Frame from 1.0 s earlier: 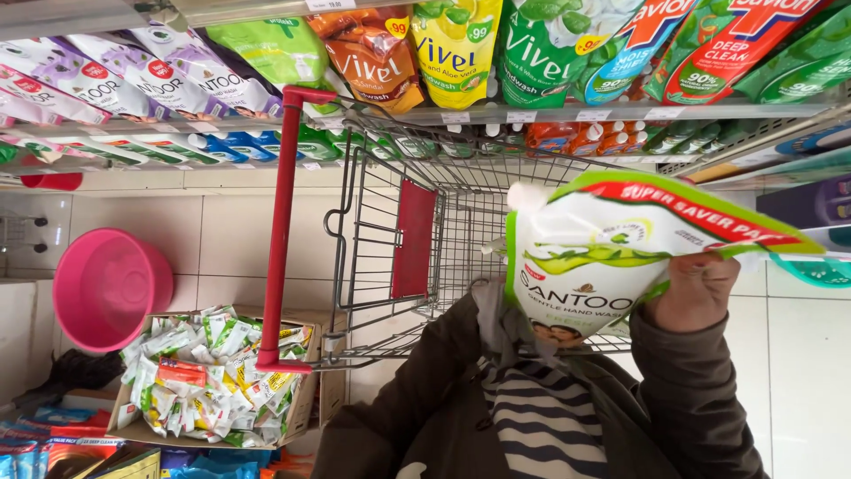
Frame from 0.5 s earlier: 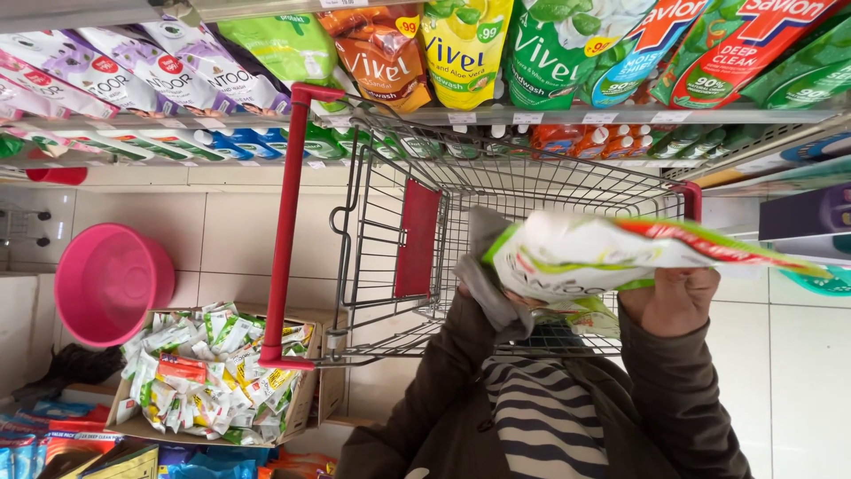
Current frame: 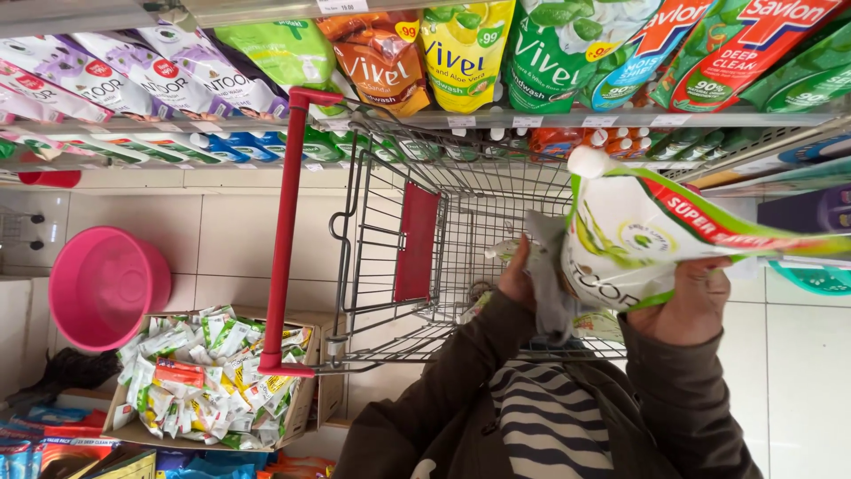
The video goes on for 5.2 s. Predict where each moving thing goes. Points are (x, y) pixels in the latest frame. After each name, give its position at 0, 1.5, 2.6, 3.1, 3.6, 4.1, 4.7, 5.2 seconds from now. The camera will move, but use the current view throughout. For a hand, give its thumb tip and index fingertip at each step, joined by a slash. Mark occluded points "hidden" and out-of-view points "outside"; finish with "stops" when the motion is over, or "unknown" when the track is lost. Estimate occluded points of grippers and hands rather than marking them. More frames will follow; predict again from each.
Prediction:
green and white Santoor hand wash pouch: (645, 239) (544, 249) outside outside outside outside hidden hidden
grey cloth: (548, 279) (459, 270) (459, 270) (459, 270) (459, 270) (459, 270) (459, 270) (463, 277)
left hand: (515, 236)/(572, 234) (528, 268)/(528, 255) outside outside outside (572, 83)/(554, 5) (482, 286)/(472, 263) (462, 309)/(449, 302)
right hand: (707, 245)/(682, 218) (551, 280)/(565, 239) outside outside outside (590, 95)/(592, 87) (545, 292)/(539, 272) (539, 268)/(543, 261)

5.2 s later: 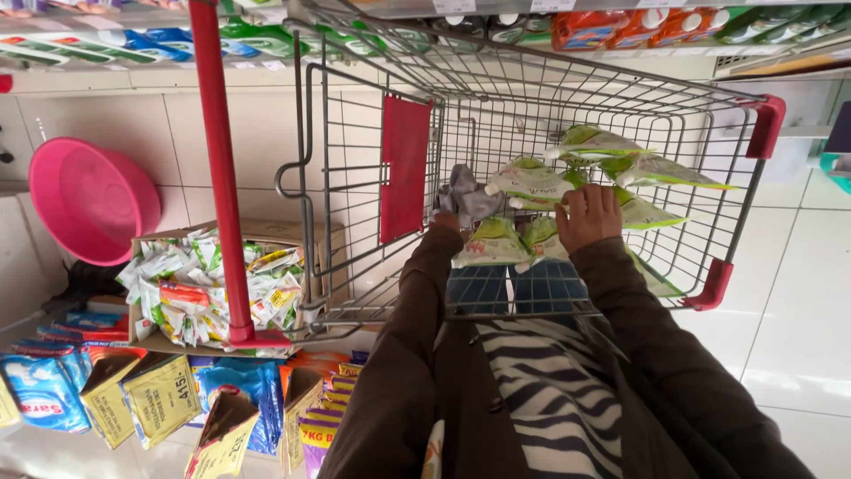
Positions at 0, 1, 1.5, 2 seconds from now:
grey cloth: (465, 197) (483, 192) (507, 246) (488, 232)
green and white Santoor hand wash pouch: (532, 184) (543, 183) (609, 191) (600, 252)
left hand: (464, 227)/(450, 218) (465, 212)/(459, 191) (597, 275)/(619, 246) (518, 179)/(544, 127)
right hand: (559, 207)/(565, 200) (588, 204)/(595, 200) (688, 230)/(661, 205) (677, 253)/(671, 251)

